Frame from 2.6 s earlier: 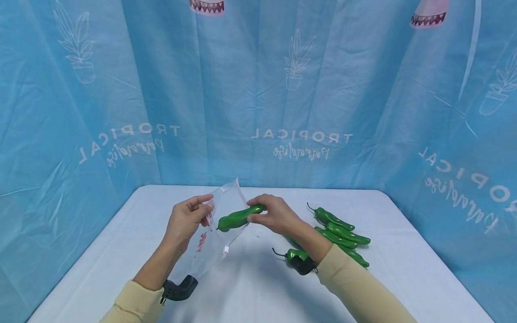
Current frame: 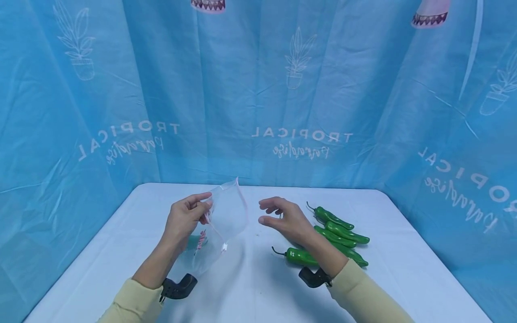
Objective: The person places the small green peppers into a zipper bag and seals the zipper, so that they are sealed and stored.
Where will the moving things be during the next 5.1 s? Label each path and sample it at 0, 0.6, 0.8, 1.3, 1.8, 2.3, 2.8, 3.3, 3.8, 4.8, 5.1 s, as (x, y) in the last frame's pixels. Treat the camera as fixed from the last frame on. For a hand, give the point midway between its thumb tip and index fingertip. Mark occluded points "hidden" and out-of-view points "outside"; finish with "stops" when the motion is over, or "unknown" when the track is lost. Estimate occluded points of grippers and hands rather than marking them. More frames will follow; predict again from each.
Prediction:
green pepper: (305, 257) (305, 257) (305, 257) (305, 257) (305, 257) (306, 258) (307, 257) (306, 256) (307, 256) (304, 248) (298, 243)
right hand: (253, 212) (276, 221) (281, 227) (293, 238) (299, 246) (304, 250) (307, 255) (308, 259) (309, 260) (306, 247) (301, 242)

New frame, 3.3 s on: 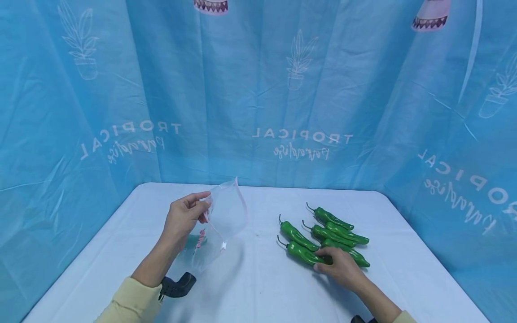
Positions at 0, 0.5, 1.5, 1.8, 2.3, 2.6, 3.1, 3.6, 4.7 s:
green pepper: (307, 255) (308, 255) (305, 246) (299, 242) (292, 233) (290, 226) (280, 220) (269, 218) (251, 213)
right hand: (308, 259) (309, 260) (306, 247) (301, 242) (294, 235) (294, 228) (283, 222) (273, 218) (254, 212)

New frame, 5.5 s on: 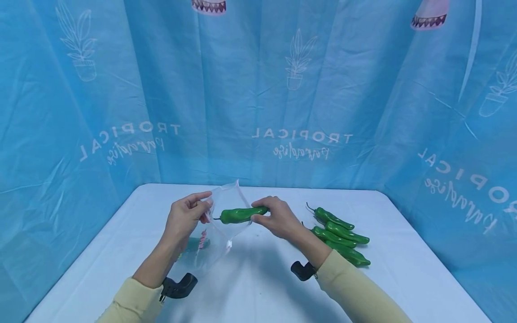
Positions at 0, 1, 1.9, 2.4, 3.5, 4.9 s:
green pepper: (242, 214) (233, 212) (229, 218) (205, 235) (195, 237) (194, 238)
right hand: (246, 211) (234, 208) (226, 211) (228, 210) (272, 215) (296, 234)

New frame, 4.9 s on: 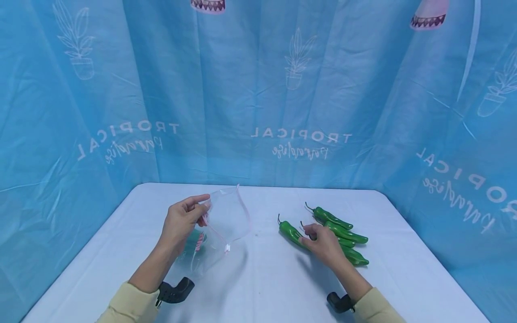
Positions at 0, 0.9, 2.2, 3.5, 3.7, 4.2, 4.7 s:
green pepper: (295, 236) (295, 236) (292, 231) (290, 224) (289, 223) (286, 225) (284, 222)
right hand: (295, 233) (295, 238) (294, 234) (293, 228) (292, 227) (289, 226) (288, 224)

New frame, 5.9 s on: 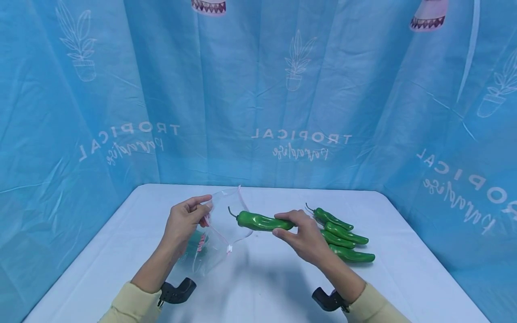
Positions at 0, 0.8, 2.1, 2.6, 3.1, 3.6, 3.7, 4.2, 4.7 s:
green pepper: (263, 223) (251, 222) (237, 218) (234, 218) (232, 219) (230, 220) (230, 220) (228, 222) (224, 237)
right hand: (268, 224) (255, 223) (239, 218) (236, 217) (232, 217) (228, 219) stops

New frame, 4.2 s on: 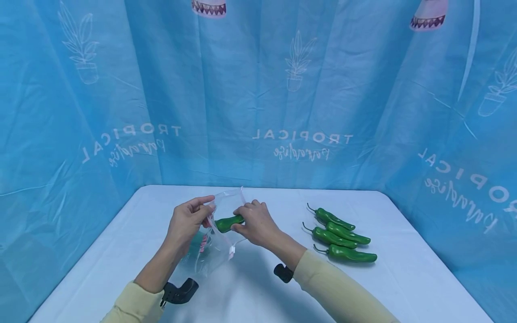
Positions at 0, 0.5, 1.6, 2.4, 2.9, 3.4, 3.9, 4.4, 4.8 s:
green pepper: (229, 223) (226, 237) (225, 238) stops
right hand: (227, 221) (228, 222) (245, 222) (268, 227) (282, 230) (295, 232) (306, 235) (326, 237) (338, 242)

